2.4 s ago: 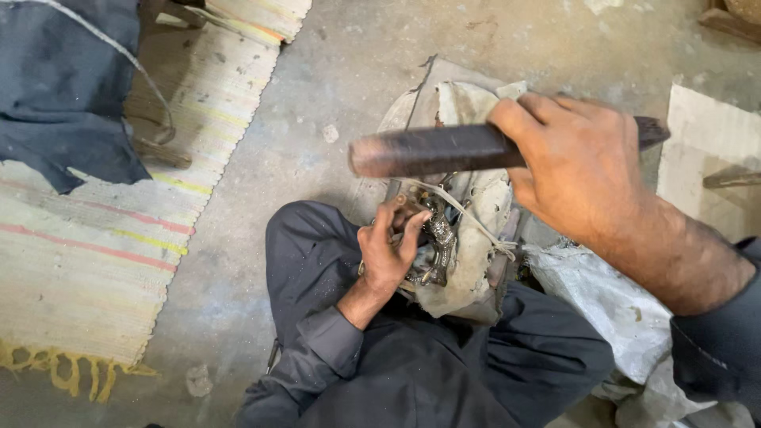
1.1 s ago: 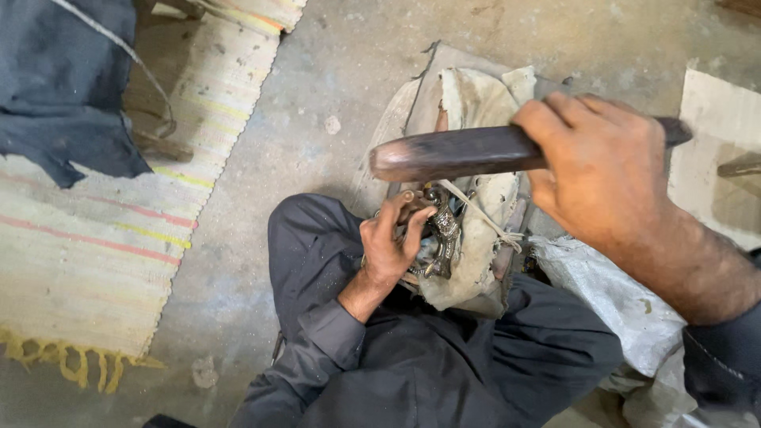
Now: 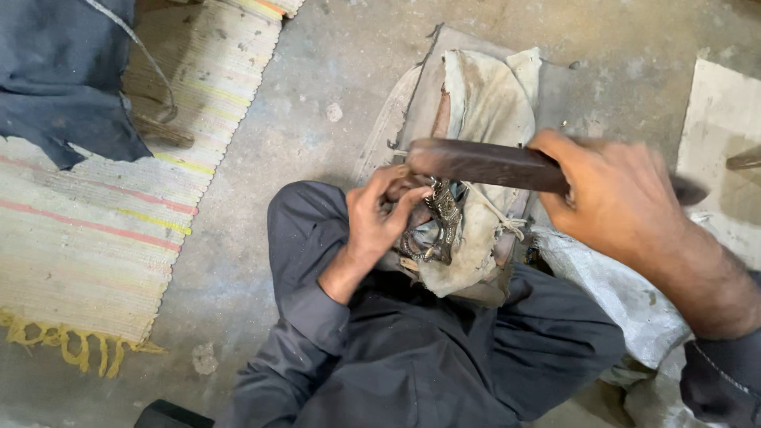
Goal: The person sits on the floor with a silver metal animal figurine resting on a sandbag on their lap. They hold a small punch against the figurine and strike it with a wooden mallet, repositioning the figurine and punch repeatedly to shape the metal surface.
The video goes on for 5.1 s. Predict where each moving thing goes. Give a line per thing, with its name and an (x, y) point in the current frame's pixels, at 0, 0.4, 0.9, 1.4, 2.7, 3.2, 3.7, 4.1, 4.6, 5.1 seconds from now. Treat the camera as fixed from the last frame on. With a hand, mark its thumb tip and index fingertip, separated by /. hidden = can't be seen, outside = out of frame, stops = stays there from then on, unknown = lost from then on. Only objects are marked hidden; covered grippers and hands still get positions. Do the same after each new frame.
dark wooden mallet: (559, 174) (562, 193) (600, 198) (618, 196) (563, 209) (544, 203) (568, 141) (582, 140) (593, 153) (572, 168)
small brown punch: (409, 187) (451, 189) (453, 192) (452, 192) (436, 186) (432, 153) (440, 167) (441, 169) (441, 171) (435, 172)
left hand: (422, 186)/(409, 165) (447, 202)/(450, 178) (439, 203)/(455, 180) (432, 202)/(452, 181) (434, 208)/(440, 175) (439, 176)/(431, 144) (442, 186)/(438, 154) (443, 189)/(438, 157) (441, 190)/(438, 160) (444, 189)/(443, 156)
right hand: (552, 193)/(538, 162) (545, 198)/(555, 174) (587, 201)/(582, 178) (587, 202)/(616, 174) (558, 222)/(565, 197) (525, 225)/(544, 214) (545, 149)/(564, 130) (565, 164)/(565, 127) (576, 163)/(562, 137) (558, 184)/(556, 156)

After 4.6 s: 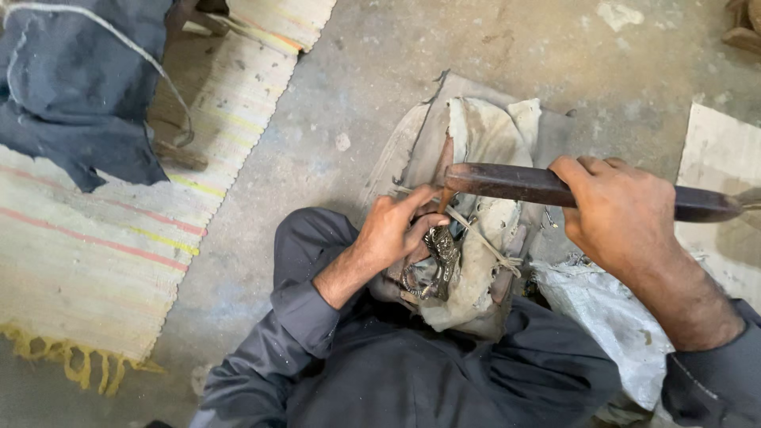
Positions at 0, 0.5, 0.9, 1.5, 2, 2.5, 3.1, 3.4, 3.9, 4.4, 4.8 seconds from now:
dark wooden mallet: (591, 193) (571, 205) (567, 203) (573, 210) (593, 191) (553, 228) (574, 213) (568, 197) (577, 202) (594, 205) (567, 219)
small brown punch: (444, 202) (438, 204) (448, 215) (449, 213) (448, 208) (438, 216) stops
left hand: (443, 220)/(441, 192) (446, 220)/(446, 189) (446, 230)/(448, 202) (447, 230)/(445, 205) (442, 225)/(445, 197) (445, 231)/(441, 205) (443, 227)/(436, 211) (440, 228)/(437, 209) (444, 229)/(441, 208) (445, 228)/(443, 203) (442, 236)/(443, 210)
right hand: (575, 201)/(560, 176) (557, 220)/(555, 193) (548, 211)/(565, 190) (561, 219)/(565, 190) (573, 205)/(590, 186) (536, 240)/(556, 229) (559, 215)/(553, 199) (557, 211)/(564, 187) (571, 217)/(569, 192) (580, 214)/(572, 194) (555, 228)/(562, 210)

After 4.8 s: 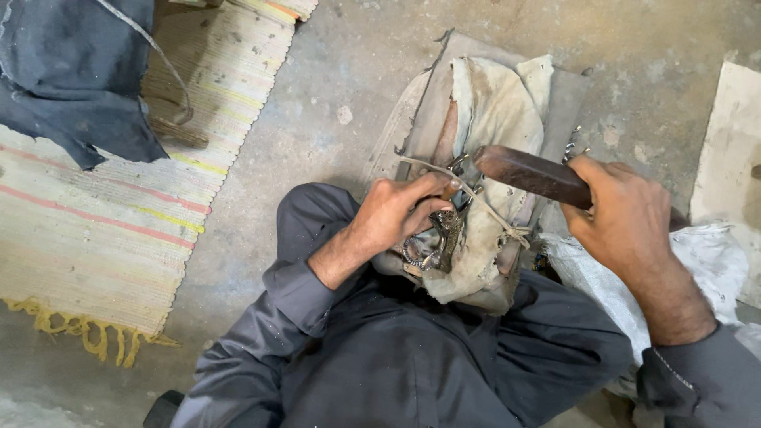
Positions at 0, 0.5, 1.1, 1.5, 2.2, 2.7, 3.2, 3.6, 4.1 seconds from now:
dark wooden mallet: (580, 190) (589, 190) (597, 188) (603, 196) (585, 212) (606, 205) (588, 215) (598, 218) (528, 311)
small brown punch: (446, 193) (450, 195) (456, 194) (440, 186) (462, 197) (464, 197) (462, 196) (440, 184) (391, 208)
left hand: (448, 209)/(449, 183) (437, 209)/(452, 182) (449, 209)/(450, 186) (442, 197)/(448, 173) (448, 211)/(459, 184) (450, 210)/(460, 186) (448, 209)/(460, 186) (444, 203)/(448, 178) (397, 221)/(396, 200)
right hand: (567, 199)/(574, 181) (580, 198)/(576, 175) (590, 193)/(588, 169) (586, 198)/(582, 178) (576, 211)/(576, 199) (575, 206)/(598, 195) (584, 220)/(581, 203) (582, 224)/(586, 206) (503, 304)/(513, 301)

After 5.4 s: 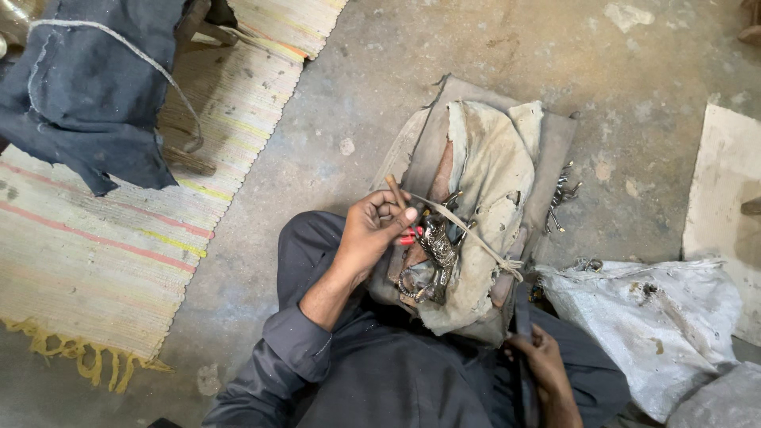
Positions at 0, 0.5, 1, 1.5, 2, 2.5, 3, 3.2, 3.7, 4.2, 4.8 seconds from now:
dark wooden mallet: (526, 354) (554, 252) (570, 204) (585, 184) (569, 179) (589, 178) (587, 179) (585, 200) (523, 380) (478, 378) (478, 378)
small brown punch: (400, 202) (418, 209) (417, 219) (418, 217) (422, 216) (421, 217) (417, 218) (395, 210) (417, 300) (369, 295) (327, 292)
silver metal animal figurine: (436, 247) (436, 247) (436, 247) (436, 247) (436, 247) (436, 247) (436, 247) (436, 247) (434, 253) (414, 268) (384, 274)
beige cord strap: (461, 225) (461, 225) (461, 225) (461, 225) (461, 225) (461, 225) (461, 225) (461, 225) (461, 225) (461, 228) (443, 235)
left hand: (413, 213)/(412, 199) (435, 220)/(418, 205) (434, 223)/(415, 210) (434, 224)/(412, 219) (433, 226)/(417, 212) (434, 225)/(419, 209) (433, 225)/(416, 207) (409, 216)/(393, 203) (421, 310)/(415, 297) (385, 292)/(375, 293) (349, 286)/(346, 286)
right hand: (505, 327)/(508, 319) (531, 271)/(536, 248) (543, 216)/(529, 179) (556, 206)/(543, 172) (559, 186)/(554, 171) (549, 194)/(542, 167) (546, 189)/(537, 168) (564, 215)/(560, 191) (520, 353)/(529, 341) (464, 296)/(493, 262) (466, 278)/(485, 246)

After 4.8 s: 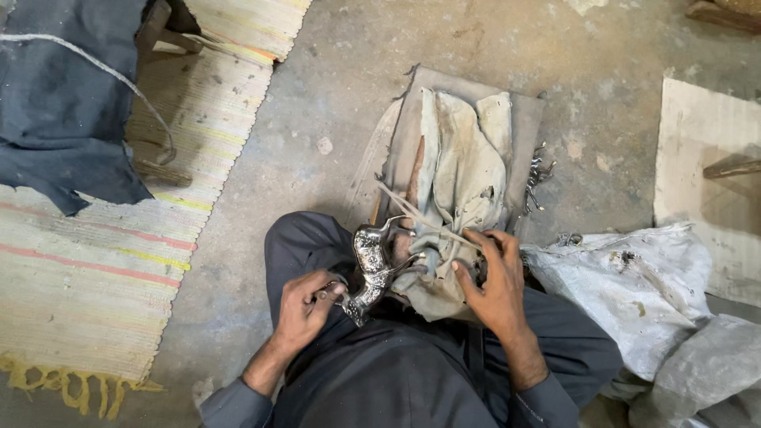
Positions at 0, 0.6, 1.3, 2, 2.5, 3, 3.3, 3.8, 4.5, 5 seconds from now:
small brown punch: (319, 294) hidden hidden hidden (393, 214) (384, 217) (379, 218) (371, 221) stops
silver metal animal figurine: (373, 267) (420, 276) (415, 283) (430, 252) (426, 254) (429, 251) stops
beige cord strap: (428, 222) (431, 217) (436, 223) (444, 203) (441, 222) (436, 255) stops
left hand: (340, 286)/(337, 286) (379, 290)/(374, 284) (383, 272)/(387, 243) (393, 255)/(388, 242) (409, 253)/(407, 191) (399, 275)/(394, 234) (402, 267)/(392, 243) (402, 263)/(388, 239) (405, 273)/(399, 248) (400, 274)/(387, 242)
right hand: (455, 265)/(470, 232) (481, 238)/(487, 242) (454, 292)/(466, 262) (465, 229)/(483, 224) (446, 279)/(470, 251) (451, 275)/(465, 257) (461, 271)/(470, 253) (471, 293)/(473, 263) (484, 256)/(475, 247) (488, 241)/(489, 236)

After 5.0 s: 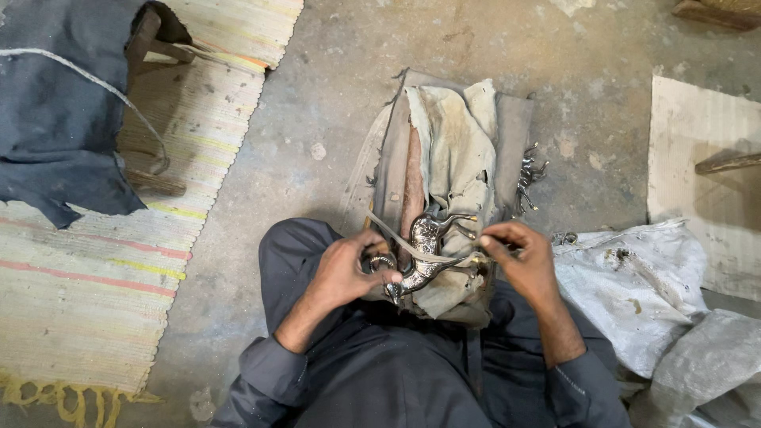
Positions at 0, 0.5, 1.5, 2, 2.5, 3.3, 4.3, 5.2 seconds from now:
dark wooden mallet: (473, 363) (486, 364) (508, 319) (510, 317) (528, 316) (516, 307) (499, 312) (519, 320)
small brown punch: (366, 226) (371, 211) (403, 200) (467, 240) (468, 242) (469, 247) (465, 252) (465, 255)
left hand: (397, 278)/(383, 246) (379, 224)/(376, 203) (418, 218)/(416, 196) (450, 247)/(477, 234) (448, 244)/(477, 235) (449, 248)/(477, 241) (443, 256)/(463, 243) (443, 254)/(477, 249)
right hand: (484, 242)/(485, 237) (472, 321)/(486, 304) (487, 314)/(487, 311) (493, 324)/(493, 309) (504, 311)/(531, 302) (501, 311)/(525, 298) (482, 318)/(500, 302) (501, 318)/(524, 307)

